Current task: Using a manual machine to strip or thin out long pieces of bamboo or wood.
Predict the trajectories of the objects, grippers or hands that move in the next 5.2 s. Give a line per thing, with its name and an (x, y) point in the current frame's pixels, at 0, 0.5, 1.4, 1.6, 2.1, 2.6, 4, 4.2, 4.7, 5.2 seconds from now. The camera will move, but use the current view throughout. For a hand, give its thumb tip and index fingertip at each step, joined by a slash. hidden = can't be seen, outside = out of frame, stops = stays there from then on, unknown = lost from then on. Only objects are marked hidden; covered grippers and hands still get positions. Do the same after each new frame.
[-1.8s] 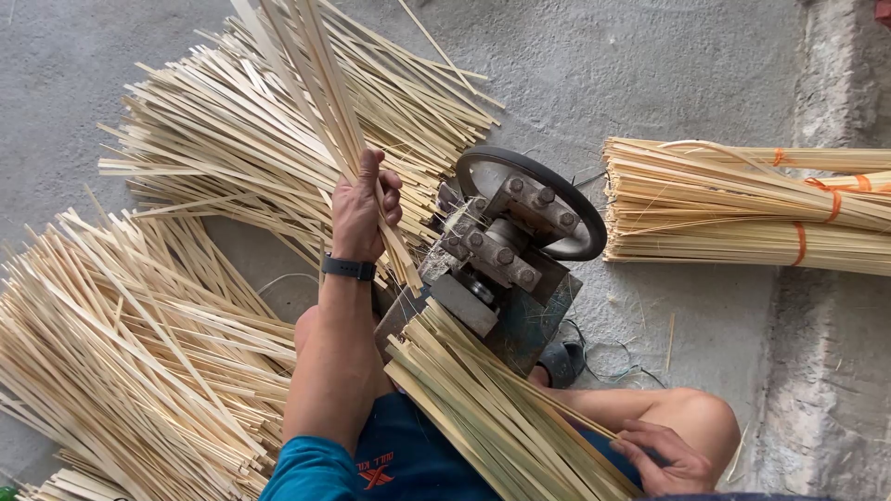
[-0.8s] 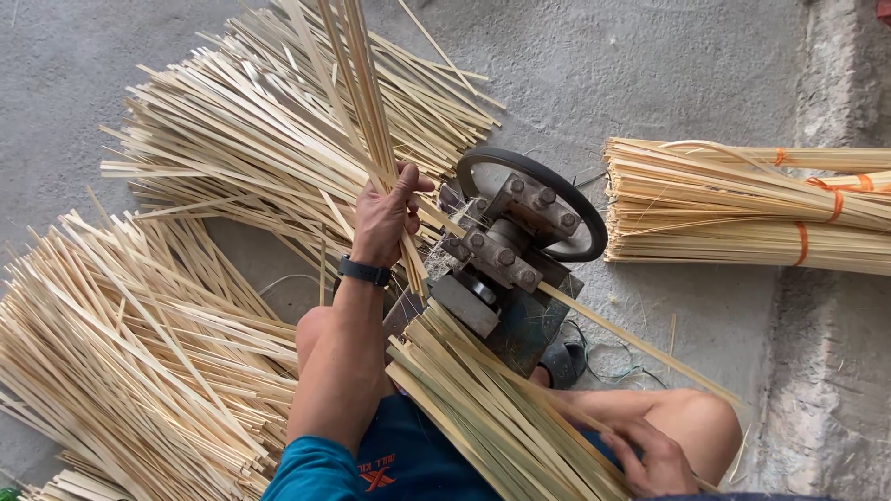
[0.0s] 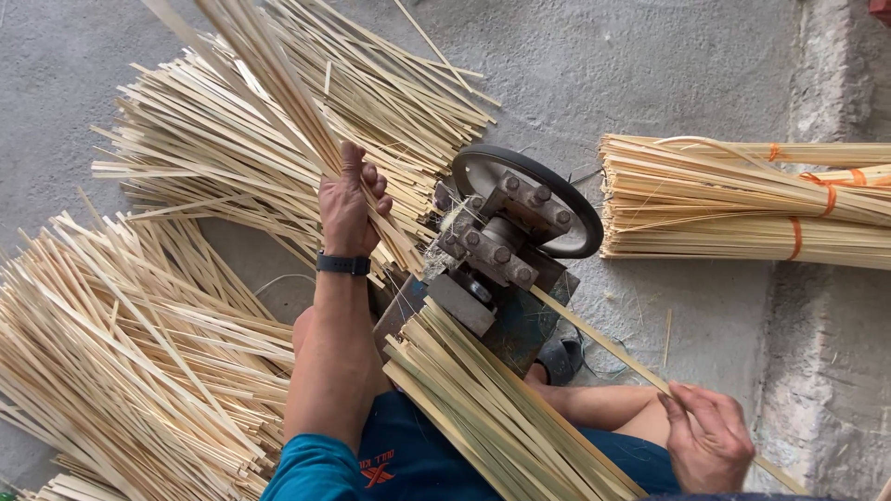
bunch of pale bamboo strips: (309, 122) (360, 124) (330, 122) (362, 125) (317, 120) (350, 121) (361, 121) (358, 119) (292, 118) (356, 119)
thin bamboo strip: (647, 376) (499, 254) hidden hidden hidden hidden hidden hidden hidden hidden
thin bamboo strip: hidden hidden (612, 332) (486, 241) hidden hidden hidden hidden hidden hidden
thin bamboo strip: hidden hidden hidden hidden (671, 392) (567, 297) hidden hidden hidden hidden
thin bamboo strip: hidden hidden hidden hidden hidden hidden (441, 209) (367, 144) hidden hidden
thin bamboo strip: hidden hidden hidden hidden hidden hidden (579, 456) (588, 460) (707, 413) (584, 310)
left hand: (345, 149)/(362, 157) (399, 160)/(406, 165) (370, 156)/(377, 155) (395, 160)/(403, 163) (343, 148)/(364, 152) (390, 159)/(394, 158) (401, 163)/(402, 159) (399, 159)/(401, 156) (339, 150)/(350, 162) (398, 164)/(395, 157)
right hand: (663, 397)/(672, 385) (584, 445)/(584, 439) (601, 405)/(603, 388) (571, 438)/(571, 427) (688, 413)/(691, 393) (570, 435)/(574, 414) (613, 447)/(614, 425) (622, 472)/(625, 451) (733, 423)/(735, 423) (594, 439)/(596, 416)

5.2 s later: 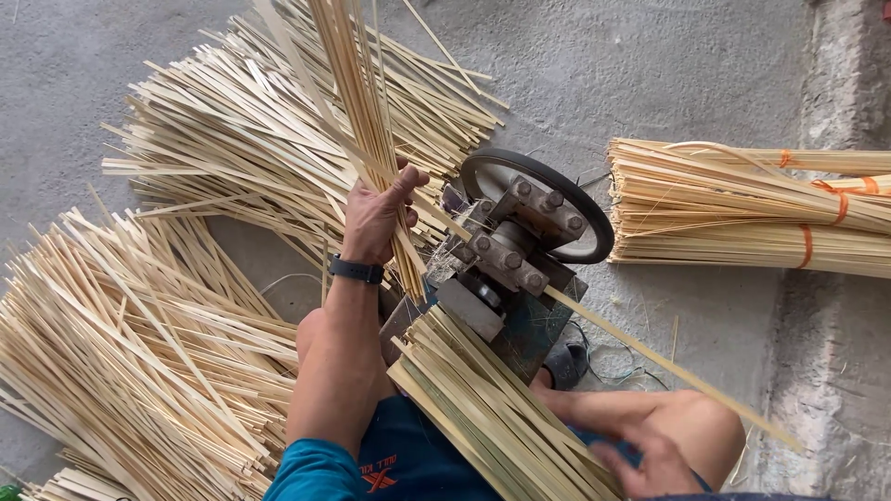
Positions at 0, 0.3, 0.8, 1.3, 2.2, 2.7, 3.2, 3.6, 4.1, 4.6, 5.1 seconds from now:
bunch of pale bamboo strips: (366, 122) (367, 123) (313, 121) (366, 120) (343, 123) (359, 122) (315, 123) (367, 121) (352, 122) (330, 122) (353, 123)
thin bamboo strip: (592, 319) (408, 181) hidden hidden hidden hidden hidden hidden hidden hidden hidden
thin bamboo strip: hidden (635, 449) (666, 390) (456, 226) hidden hidden hidden hidden hidden hidden hidden
thin bamboo strip: hidden hidden hidden hidden (587, 325) (332, 128) hidden hidden hidden hidden hidden
thin bamboo strip: hidden hidden hidden hidden hidden hidden (691, 407) (547, 296) (339, 129) hidden hidden
thin bamboo strip: hidden hidden hidden hidden hidden hidden hidden hidden (710, 425) (608, 338) (352, 134)
left hand: (407, 169)/(405, 161) (406, 165)/(408, 162) (344, 150)/(364, 153) (408, 163)/(404, 153) (390, 162)/(388, 155) (402, 167)/(399, 157) (364, 156)/(367, 155) (415, 173)/(404, 163) (392, 162)/(390, 153) (390, 164)/(382, 158) (401, 168)/(395, 154)
right hand: (599, 447)/(601, 424) (643, 456)/(644, 446) (672, 399)/(673, 387) (592, 450)/(593, 440) (600, 427)/(601, 401) (605, 459)/(607, 449) (703, 425)/(707, 405) (590, 447)/(591, 429) (713, 438)/(715, 427) (613, 434)/(615, 412) (593, 463)/(591, 457)

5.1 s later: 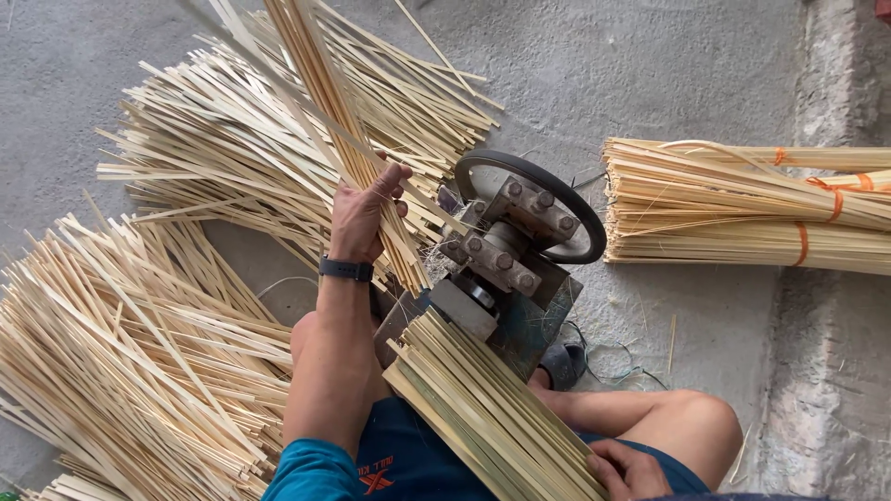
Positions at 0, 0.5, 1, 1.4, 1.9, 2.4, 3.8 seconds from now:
bunch of pale bamboo strips: (341, 122) (296, 125) (344, 119) (340, 120) (306, 119) (335, 120) (339, 118)
thin bamboo strip: hidden (674, 393) (532, 291) (326, 125) hidden hidden hidden
thin bamboo strip: hidden hidden hidden (690, 433) (617, 346) (349, 139) hidden
left hand: (391, 167)/(385, 153) (349, 156)/(351, 149) (399, 171)/(393, 163) (387, 165)/(388, 161) (366, 157)/(357, 147) (391, 165)/(384, 154) (394, 171)/(397, 167)
right hand: (590, 459)/(588, 454) (693, 414)/(699, 399) (588, 450)/(584, 432) (690, 445)/(687, 431) (620, 415)/(618, 395) (590, 457)/(584, 440) (616, 443)/(616, 438)

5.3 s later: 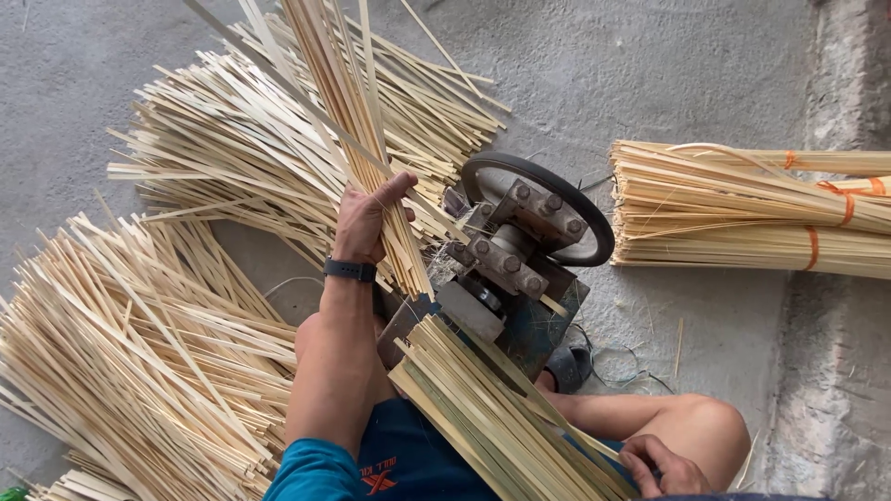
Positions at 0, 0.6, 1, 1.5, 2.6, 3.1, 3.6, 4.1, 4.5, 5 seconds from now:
bunch of pale bamboo strips: (352, 122) (297, 131) (329, 124) (352, 124) (358, 125) (362, 123) (350, 125) (329, 123) (356, 123) (356, 122)
thin bamboo strip: (620, 461) (713, 430) (642, 371) (386, 174) hidden hidden hidden hidden hidden hidden
thin bamboo strip: hidden hidden hidden (607, 453) (658, 383) (450, 221) (294, 113) hidden hidden hidden
thin bamboo strip: hidden hidden hidden hidden hidden (631, 462) (678, 468) (728, 438) (648, 372) (372, 158)
left hand: (405, 177)/(397, 164) (344, 161)/(350, 165) (388, 181)/(374, 163) (405, 178)/(400, 167) (410, 183)/(396, 165) (413, 178)/(409, 172) (389, 170)/(388, 166) (387, 174)/(380, 169) (409, 187)/(392, 163) (408, 174)/(405, 163)
right hand: (624, 451)/(627, 447) (721, 436)/(730, 432) (658, 395)/(665, 371) (618, 459)/(618, 452) (686, 412)/(694, 397) (640, 454)/(635, 443) (697, 467)/(699, 462) (755, 443)/(760, 450) (662, 419)/(674, 399) (708, 458)/(714, 445)

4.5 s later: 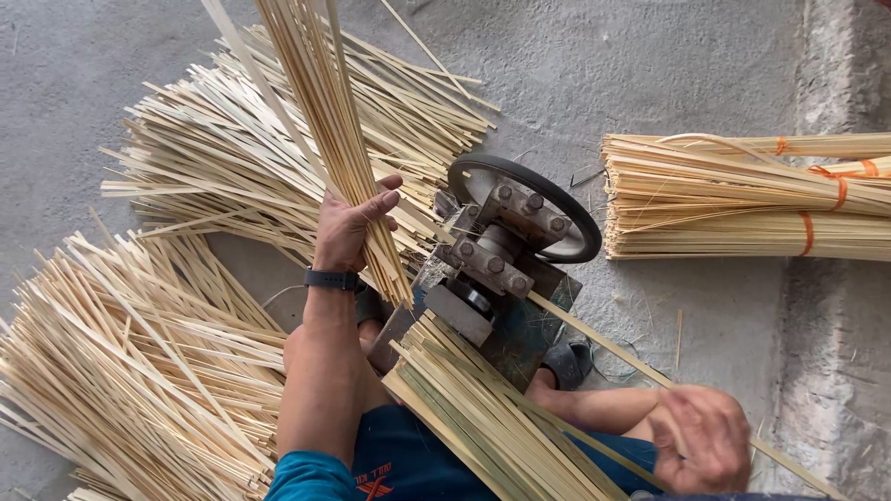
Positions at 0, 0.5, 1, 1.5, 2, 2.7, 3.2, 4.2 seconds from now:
bunch of pale bamboo strips: (336, 132) (335, 131) (285, 135) (332, 134) stops
thin bamboo strip: (640, 367) (354, 167) hidden hidden hidden hidden hidden hidden
thin bamboo strip: hidden (695, 439) (691, 412) (512, 272) (284, 124) hidden hidden hidden
thin bamboo strip: hidden hidden hidden hidden (660, 442) (576, 319) (317, 136) hidden
thin bamboo strip: hidden hidden hidden hidden hidden hidden (710, 414) (331, 138)
left hand: (392, 194)/(375, 170) (389, 181)/(387, 170) (331, 170)/(336, 171) (383, 188)/(378, 170) (376, 177)/(371, 169) (386, 188)/(377, 162) (383, 176)/(379, 165) (380, 172)/(377, 162)
right hand: (656, 414)/(666, 393) (705, 450)/(711, 437) (703, 430)/(713, 414) (577, 462)/(580, 445) (669, 447)/(670, 435) (602, 433)/(605, 411) (718, 421)/(724, 415) (684, 445)/(682, 433)

